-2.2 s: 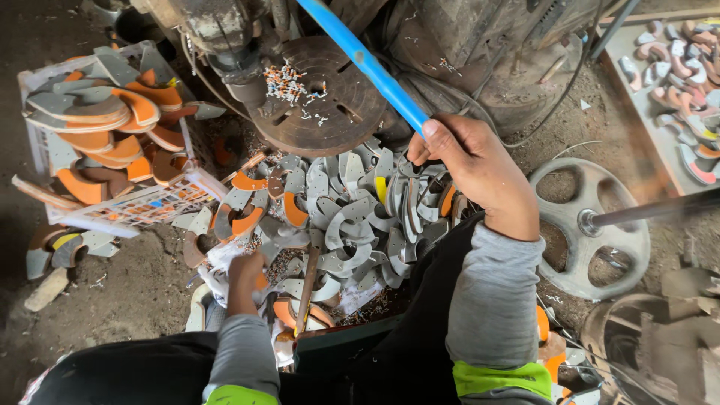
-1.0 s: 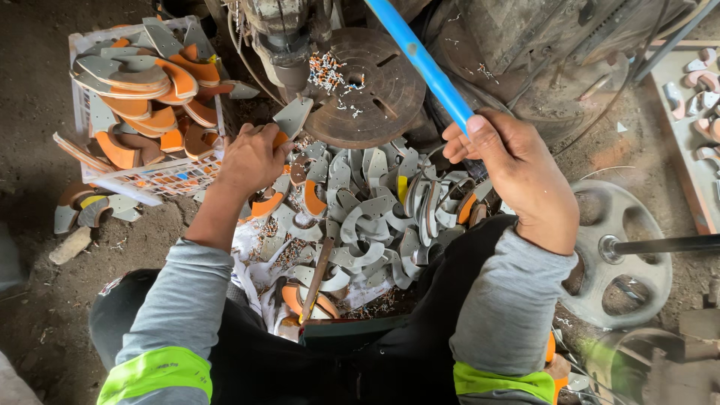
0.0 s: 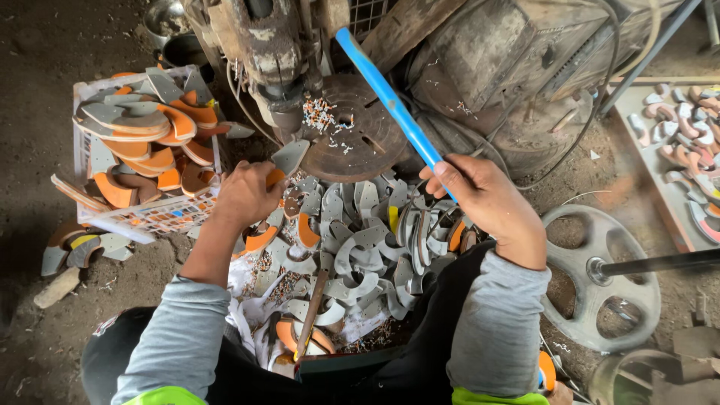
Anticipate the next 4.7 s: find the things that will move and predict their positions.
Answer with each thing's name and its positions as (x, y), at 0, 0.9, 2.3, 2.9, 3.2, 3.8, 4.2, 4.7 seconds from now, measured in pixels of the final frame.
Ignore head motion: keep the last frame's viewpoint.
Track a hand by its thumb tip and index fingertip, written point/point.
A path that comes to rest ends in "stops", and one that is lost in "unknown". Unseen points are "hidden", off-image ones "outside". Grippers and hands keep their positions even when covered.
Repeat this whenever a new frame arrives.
right hand: (440, 167)/(428, 177) (440, 164)/(430, 176) (411, 177)/(410, 179) (426, 175)/(429, 182) (423, 175)/(432, 187) (433, 178)/(438, 187) (441, 177)/(447, 191) (440, 172)/(446, 183)

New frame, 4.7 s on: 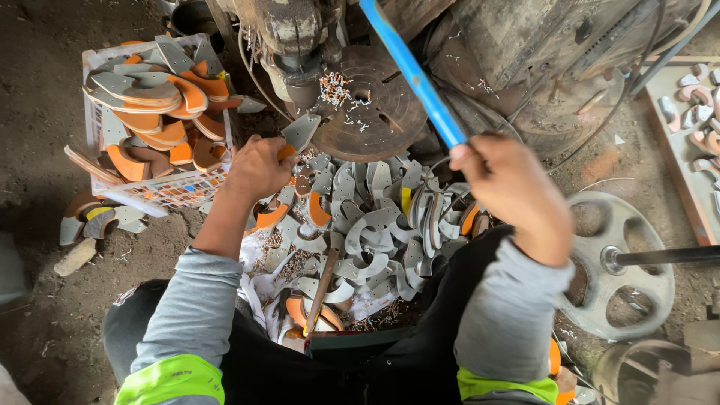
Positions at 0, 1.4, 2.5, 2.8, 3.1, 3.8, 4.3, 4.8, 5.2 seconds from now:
blue press lever handle: (415, 79) (405, 92) (413, 86) (400, 91) (391, 86) (411, 83) (420, 76) stops
curved grey and orange plate: (292, 139) (307, 133) (309, 133) (307, 132) (307, 131) (305, 129) (352, 201) (374, 212) (362, 189)
left hand: (294, 161)/(284, 152) (304, 154)/(295, 144) (306, 152)/(298, 138) (306, 152)/(297, 138) (307, 150)/(297, 137) (305, 151)/(296, 136) (348, 222)/(365, 190) (357, 237)/(373, 185) (359, 217)/(360, 191)
right hand: (460, 156)/(464, 168) (431, 166)/(439, 176) (444, 166)/(452, 176) (424, 163)/(437, 173) (407, 152)/(417, 157) (438, 158)/(446, 169) (471, 142)/(468, 156) (472, 142)/(468, 153) (472, 140)/(469, 148)

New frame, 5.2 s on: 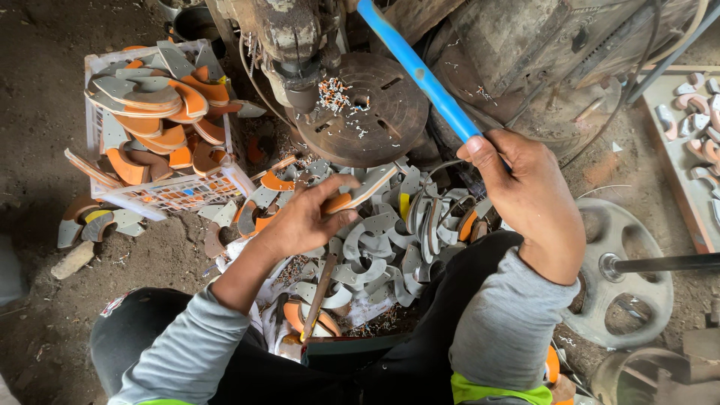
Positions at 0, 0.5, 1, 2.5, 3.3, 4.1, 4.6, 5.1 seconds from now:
blue press lever handle: (420, 74) (420, 76) (412, 93) (421, 82) (423, 90) (404, 94) (413, 78) (403, 94)
curved grey and orange plate: (360, 192) (297, 149) (303, 140) (295, 192) (303, 135) (305, 134) (296, 140) (290, 147)
left hand: (356, 220)/(358, 194) (284, 137)/(296, 146) (289, 128)/(298, 136) (293, 171)/(298, 187) (307, 154)/(295, 134) (308, 153)/(295, 132) (298, 159)/(287, 140) (293, 168)/(283, 148)
right hand: (470, 144)/(467, 151) (472, 145)/(469, 150) (440, 168)/(439, 172) (477, 154)/(471, 166) (472, 168)/(465, 172) (429, 164)/(435, 172) (471, 154)/(471, 171) (430, 169)/(431, 174)

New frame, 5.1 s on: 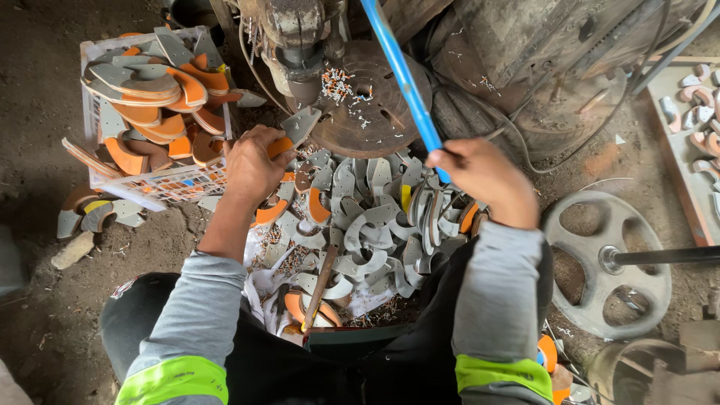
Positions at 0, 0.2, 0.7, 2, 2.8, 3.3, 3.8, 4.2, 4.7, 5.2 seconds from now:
blue press lever handle: (405, 81) (400, 84) (417, 83) (458, 62) hidden hidden hidden hidden hidden hidden
curved grey and orange plate: (290, 135) (290, 140) (294, 136) (350, 236) (372, 250) (535, 354) hidden hidden hidden hidden
left hand: (293, 157)/(283, 136) (292, 156)/(282, 135) (295, 156)/(283, 137) (348, 229)/(355, 222) (366, 221)/(374, 233) (499, 360)/(503, 311) (311, 259)/(312, 253) (319, 278)/(321, 273) (309, 314)/(308, 316) (368, 331)/(369, 324)
right hand: (431, 157)/(432, 163) (433, 156)/(441, 168) (436, 156)/(442, 162) (506, 76)/(506, 68) (382, 268)/(382, 265) (524, 362)/(550, 348) outside (481, 390)/(479, 398) outside (530, 402)/(536, 394)

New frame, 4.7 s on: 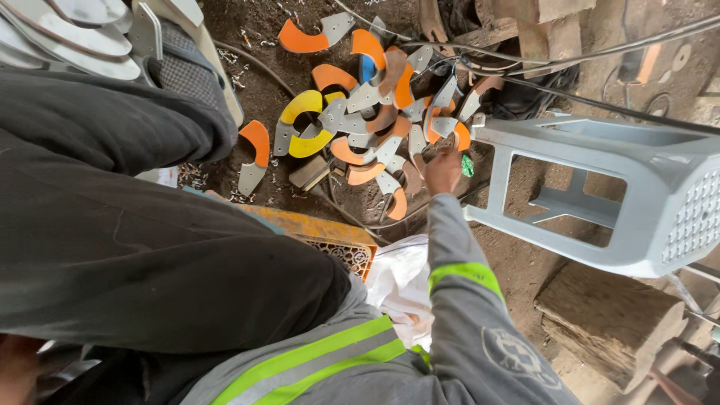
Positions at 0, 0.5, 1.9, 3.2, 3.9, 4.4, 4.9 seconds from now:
left hand: (46, 304)/(62, 299) (71, 286)/(84, 266) outside outside outside outside outside
right hand: (436, 153)/(440, 149) (363, 144)/(367, 129) unknown

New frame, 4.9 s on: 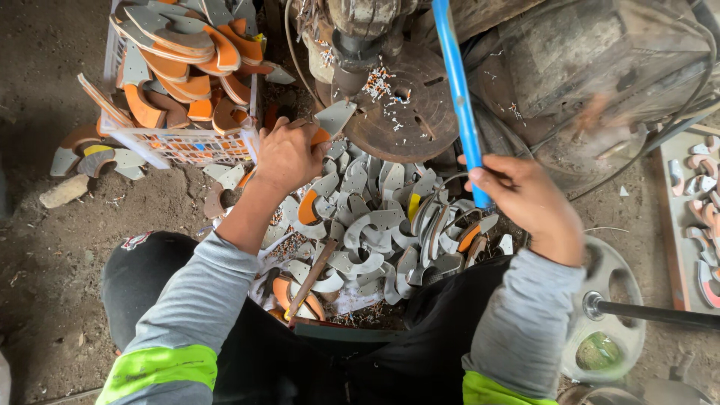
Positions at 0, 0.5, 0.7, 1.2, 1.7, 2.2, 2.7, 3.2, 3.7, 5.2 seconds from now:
blue press lever handle: (460, 96) (477, 84) (467, 96) (474, 80) (443, 86) (474, 98) (443, 92) (441, 87) (450, 90) (465, 99)
curved grey and orange plate: (327, 125) (327, 125) (328, 124) (328, 121) (328, 123) (339, 113) (338, 111) (341, 111) (341, 110) (330, 122)
left hand: (326, 150)/(314, 139) (324, 150)/(315, 139) (325, 148)/(315, 136) (325, 147)/(318, 136) (321, 148)/(316, 140) (336, 135)/(325, 122) (334, 133)/(326, 122) (336, 133)/(328, 124) (337, 134)/(328, 122) (328, 113)/(331, 120)
right hand: (474, 175)/(468, 161) (503, 170)/(504, 178) (475, 172)/(482, 173) (489, 162)/(499, 172) (439, 152)/(449, 155) (484, 169)/(488, 175) (442, 156)/(447, 160) (436, 140)/(440, 150) (442, 154)/(453, 167) (478, 174)/(479, 173)

